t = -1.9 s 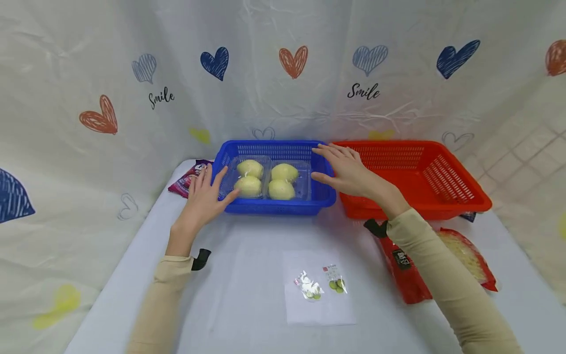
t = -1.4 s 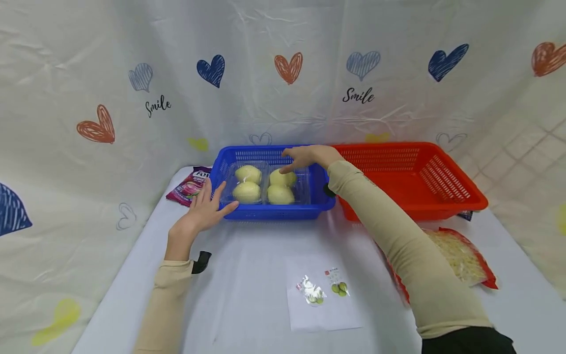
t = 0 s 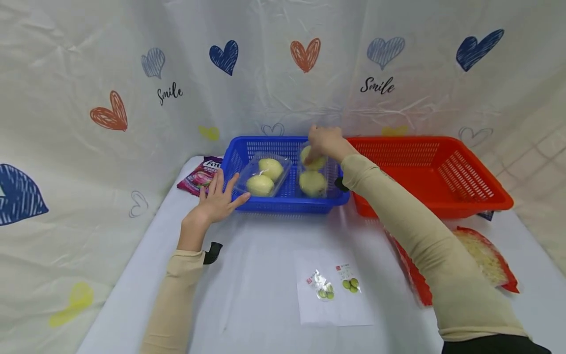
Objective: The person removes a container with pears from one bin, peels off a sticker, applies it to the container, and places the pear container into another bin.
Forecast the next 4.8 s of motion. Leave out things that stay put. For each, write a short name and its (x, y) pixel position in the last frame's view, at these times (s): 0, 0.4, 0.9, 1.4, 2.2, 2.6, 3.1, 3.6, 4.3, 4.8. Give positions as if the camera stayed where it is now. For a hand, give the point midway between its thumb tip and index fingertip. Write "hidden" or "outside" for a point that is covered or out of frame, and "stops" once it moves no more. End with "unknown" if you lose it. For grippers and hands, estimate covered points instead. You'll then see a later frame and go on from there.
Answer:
clear plastic container of two pears: (313, 172) (303, 168) (302, 164) (269, 275) (278, 282) (277, 276) stops
white sticker with green fruit picture: (348, 279) (348, 279) (348, 279) (348, 279) (348, 279) (348, 279) (348, 279) (352, 277) (363, 298) (293, 276)
right hand: (318, 148) (315, 157) (324, 169) (287, 264) (283, 247) (288, 238) (344, 265) (354, 270) (368, 289) (303, 265)

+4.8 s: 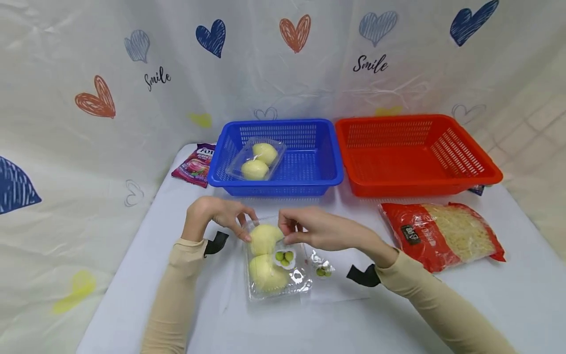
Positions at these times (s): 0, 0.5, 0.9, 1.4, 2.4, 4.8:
clear plastic container of two pears: (273, 260) (274, 263) (273, 261) (278, 263) (295, 228) (424, 163)
white sticker with green fruit picture: (284, 255) (276, 256) (275, 259) (280, 255) (310, 243) hidden
left hand: (261, 237) (260, 237) (260, 237) (257, 207) (240, 177) (231, 173)
right hand: (296, 246) (277, 243) (278, 257) (285, 253) (307, 219) (378, 132)

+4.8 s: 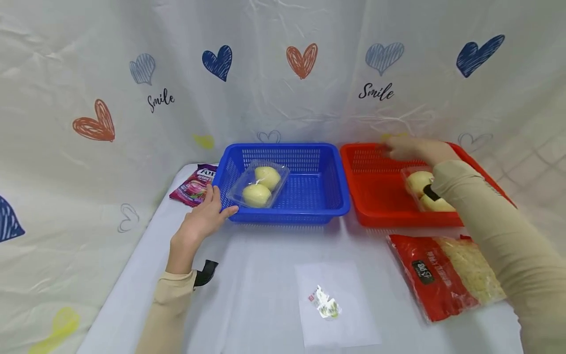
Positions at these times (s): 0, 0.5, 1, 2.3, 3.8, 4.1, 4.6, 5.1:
clear plastic container of two pears: (261, 185) (261, 185) (260, 180) (289, 309) (283, 304) stops
left hand: (232, 196) (232, 197) (232, 196) (233, 199) (267, 259) (270, 263) stops
right hand: (385, 157) (284, 164) (278, 166) (299, 277) (329, 291) stops

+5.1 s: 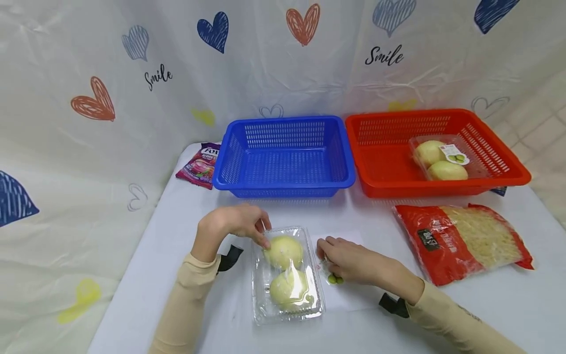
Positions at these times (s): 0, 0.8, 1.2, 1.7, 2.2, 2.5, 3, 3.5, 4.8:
white sticker with green fruit picture: (333, 273) (333, 273) (334, 275) (354, 301) (291, 268) (287, 272) (280, 277) (290, 277) (305, 276)
left hand: (275, 239) (275, 240) (276, 241) (276, 241) (275, 241) (272, 241) (274, 242) (275, 241) (262, 192)
right hand: (333, 266) (330, 274) (332, 272) (350, 283) (295, 253) (282, 255) (289, 278) (291, 281) (307, 237)

